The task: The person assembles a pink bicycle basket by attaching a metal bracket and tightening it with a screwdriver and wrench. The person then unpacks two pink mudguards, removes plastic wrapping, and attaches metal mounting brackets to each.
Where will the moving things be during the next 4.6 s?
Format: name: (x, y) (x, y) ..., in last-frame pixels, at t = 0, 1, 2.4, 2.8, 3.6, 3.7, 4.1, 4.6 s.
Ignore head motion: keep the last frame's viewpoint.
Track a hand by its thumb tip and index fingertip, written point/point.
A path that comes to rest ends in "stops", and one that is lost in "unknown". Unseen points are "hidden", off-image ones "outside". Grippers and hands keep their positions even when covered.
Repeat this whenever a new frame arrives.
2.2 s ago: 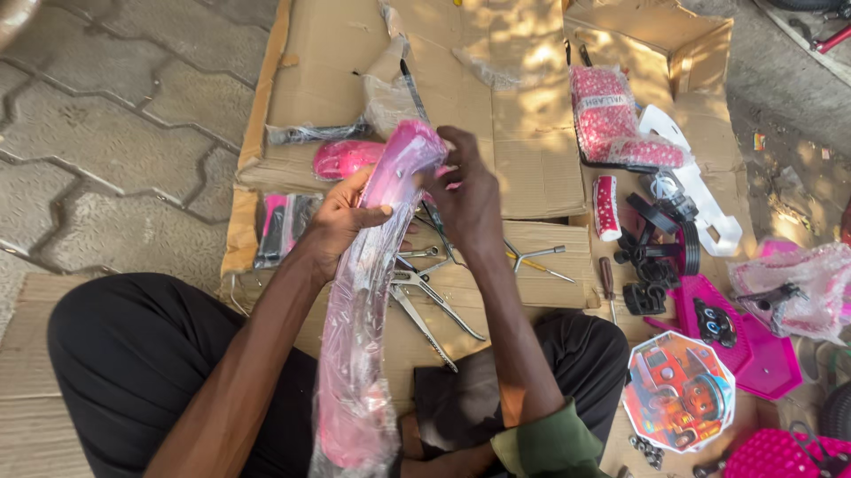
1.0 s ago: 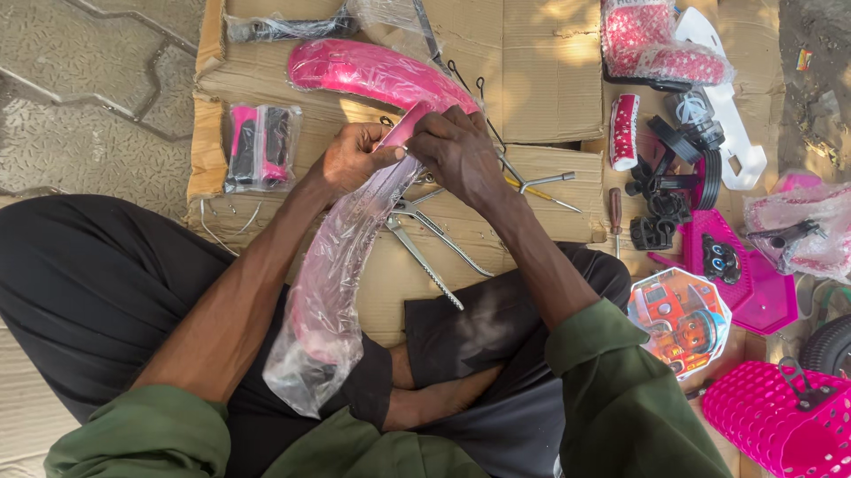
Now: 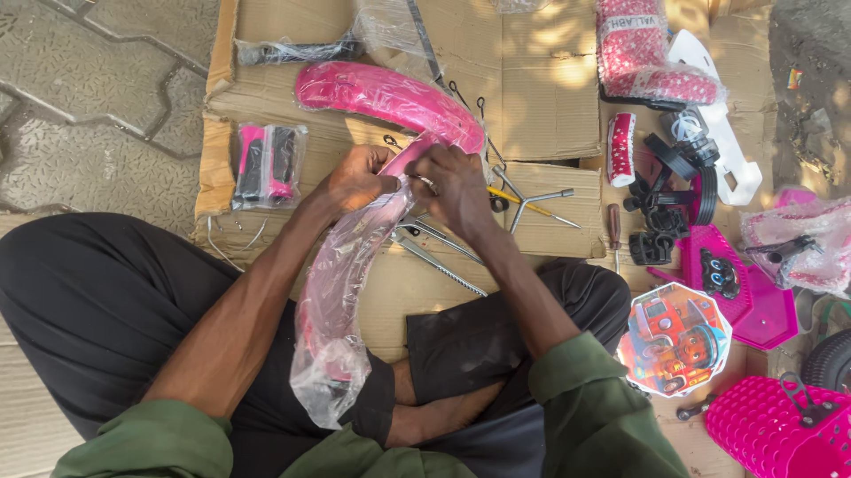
long pink mudguard in loose plastic wrap: (339, 263) (314, 255) (330, 240) (329, 231) (331, 236) stops
black V-shaped wire mudguard stay: hidden hidden (400, 206) (404, 192) (410, 168) (407, 168) (402, 179) (395, 180)
left hand: (403, 186)/(406, 180) (370, 155)/(381, 141) (377, 170)/(387, 162) (383, 170)/(392, 160) (382, 174)/(393, 159) (383, 174)/(395, 158) (378, 175)/(391, 158) (387, 165)/(384, 166)
right hand: (415, 183)/(414, 171) (500, 209)/(500, 202) (405, 246)/(392, 223) (404, 253)/(390, 231) (478, 155)/(474, 154) (475, 155)/(470, 155) (468, 168)/(463, 168) (436, 188)/(430, 187)

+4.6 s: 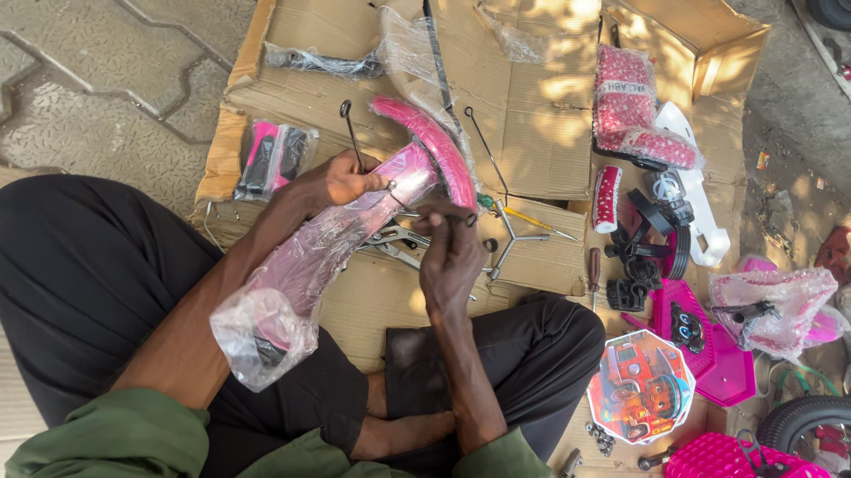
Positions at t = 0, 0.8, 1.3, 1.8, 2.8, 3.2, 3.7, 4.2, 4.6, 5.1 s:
long pink mudguard in loose plastic wrap: (319, 246) (242, 233) (243, 249) (251, 251) (305, 278) (310, 289) (308, 284) (306, 287) (312, 285) (303, 294)
short pink mudguard in plastic wrap: (441, 149) (448, 131) (475, 160) stops
black V-shaped wire mudguard stay: (396, 199) (309, 85) (318, 93) (325, 96) (382, 206) (386, 229) stops
left hand: (389, 184)/(386, 186) (299, 77)/(304, 74) (307, 98)/(314, 97) (314, 98)/(320, 100) (376, 204)/(375, 198) (379, 231)/(392, 225) stops
right hand: (437, 212)/(432, 210) (474, 193)/(495, 169) (361, 207)/(363, 200) (369, 195)/(381, 193) (432, 231)/(443, 212) (395, 249)/(392, 229) (400, 246)/(400, 229) (392, 248)/(392, 225) stops

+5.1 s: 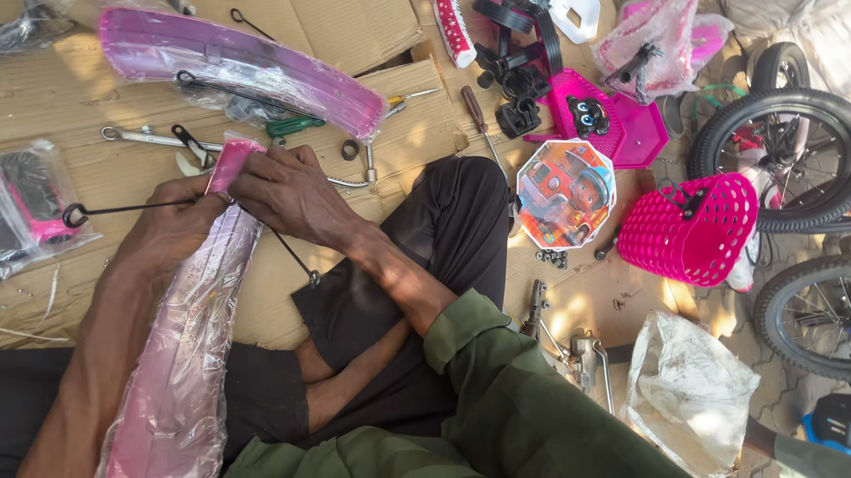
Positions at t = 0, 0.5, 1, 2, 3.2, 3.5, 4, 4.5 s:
long pink mudguard in loose plastic wrap: (186, 312) (188, 311) (190, 311) (185, 302) (205, 303) (260, 285) (250, 248) (2, 161)
black V-shaped wire mudguard stay: (226, 198) (237, 196) (227, 201) (231, 202) (278, 162) (291, 151) (231, 127) (132, 87)
yellow screwdriver with green handle: (340, 114) (340, 114) (340, 114) (340, 114) (340, 114) (340, 114) (340, 114) (374, 57)
left hand: (226, 199)/(239, 192) (226, 199)/(240, 193) (225, 202)/(240, 194) (225, 203)/(239, 197) (242, 177)/(250, 168) (277, 153)/(248, 131) (337, 234)/(286, 131) (207, 115)/(198, 55)
right hand: (241, 210)/(232, 189) (244, 211)/(236, 188) (242, 208)/(238, 186) (240, 208)/(237, 187) (266, 147)/(273, 98) (295, 91)/(264, 81) (316, 28)/(268, 48) (393, 53)/(384, 40)

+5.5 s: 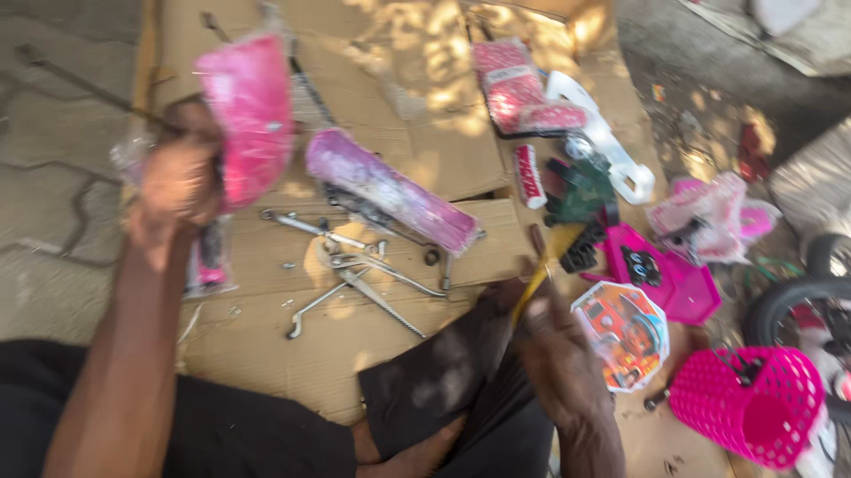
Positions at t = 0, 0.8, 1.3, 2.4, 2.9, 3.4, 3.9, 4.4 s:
long pink mudguard in loose plastic wrap: (219, 139) (212, 145) (213, 152) (204, 184) (210, 187) (200, 197) (202, 203) (195, 196)
black V-shaped wire mudguard stay: (193, 135) (206, 136) (195, 136) (195, 170) (196, 181) (185, 194) (194, 194) (177, 183)
yellow screwdriver with green handle: (535, 285) (432, 261) (358, 243) (333, 276) (346, 298) (314, 324) (315, 326) (305, 314)
left hand: (206, 104)/(237, 88) (241, 120)/(270, 120) (232, 122)/(264, 126) (252, 172)/(273, 154) (240, 179)/(265, 164) (242, 197)/(256, 175) (248, 200)/(268, 183) (219, 161)/(243, 174)
right hand: (533, 303)/(507, 281) (441, 301)/(458, 265) (413, 313)/(418, 274) (403, 341)/(406, 301) (390, 359)/(388, 334) (365, 388)/(374, 354) (382, 380)/(359, 382) (370, 387)/(378, 351)

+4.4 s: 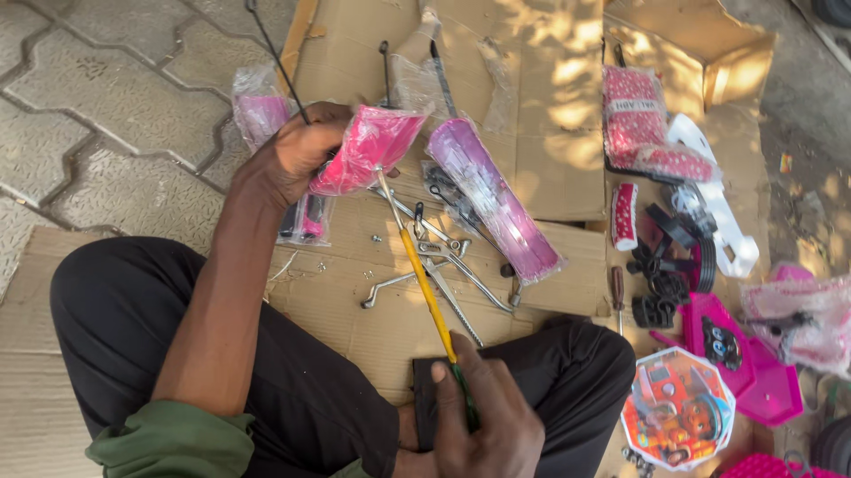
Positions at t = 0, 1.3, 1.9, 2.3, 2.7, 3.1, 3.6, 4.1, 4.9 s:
long pink mudguard in loose plastic wrap: (330, 149) (321, 155) (315, 262) (317, 289) (290, 311) (287, 297) (272, 255) (294, 223) (413, 111)
black V-shaped wire mudguard stay: (319, 133) hidden (416, 279) (433, 263) (443, 250) (438, 242) (404, 167) (482, 213) (515, 195)
yellow screwdriver with green handle: (425, 289) (449, 296) (454, 235) stops
left hand: (361, 122)/(374, 139) (345, 144)/(351, 146) (453, 267)/(456, 259) (431, 319)/(421, 269) (418, 305)/(384, 242) (446, 281)/(397, 197) (417, 206)/(324, 134) (473, 260)/(437, 125) (546, 245)/(560, 194)
right hand: (437, 373)/(453, 341) (435, 354)/(436, 342) (451, 268)/(430, 258) (430, 240)/(419, 268) (454, 241)/(442, 246) (459, 237)/(440, 237) (505, 229)/(486, 224) (504, 239)/(493, 205) (533, 222)/(511, 206)

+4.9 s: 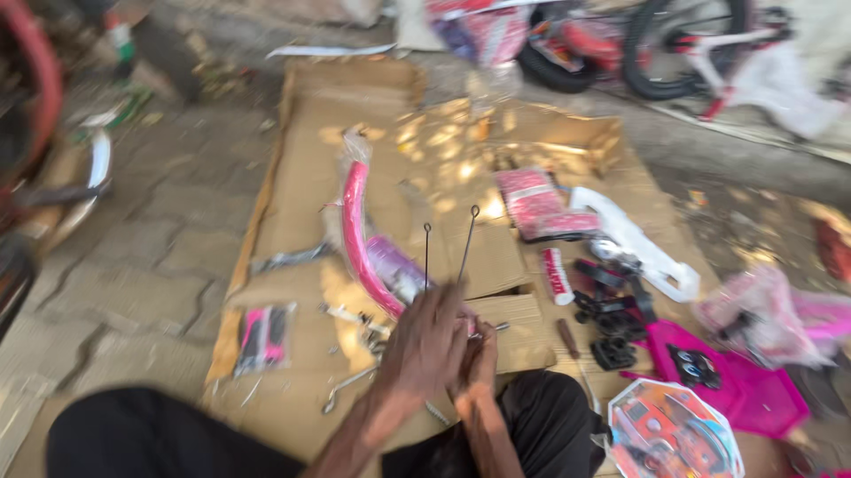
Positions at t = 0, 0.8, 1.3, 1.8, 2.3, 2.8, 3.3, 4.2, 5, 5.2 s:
long pink mudguard in loose plastic wrap: (362, 259) (540, 211) (655, 275) (671, 291) stops
short pink mudguard in plastic wrap: (399, 270) (399, 270) (399, 270) (399, 270) (399, 270) (399, 270) (419, 297) (463, 273) (476, 255) (441, 278)
black V-shaped wire mudguard stay: (445, 299) (592, 246) (613, 247) (631, 247) stops
left hand: (466, 330)/(459, 288) outside/(562, 459) outside outside outside outside (488, 447)/(476, 429) outside/(529, 445) outside (376, 377)/(372, 344)
right hand: (480, 317)/(460, 309) (608, 279)/(595, 275) (692, 311)/(672, 303) (599, 274)/(579, 268) (559, 258)/(547, 251) (561, 241)/(547, 230) (414, 305)/(433, 288) (470, 263)/(472, 264) (467, 277)/(474, 264) (437, 306)/(446, 271)

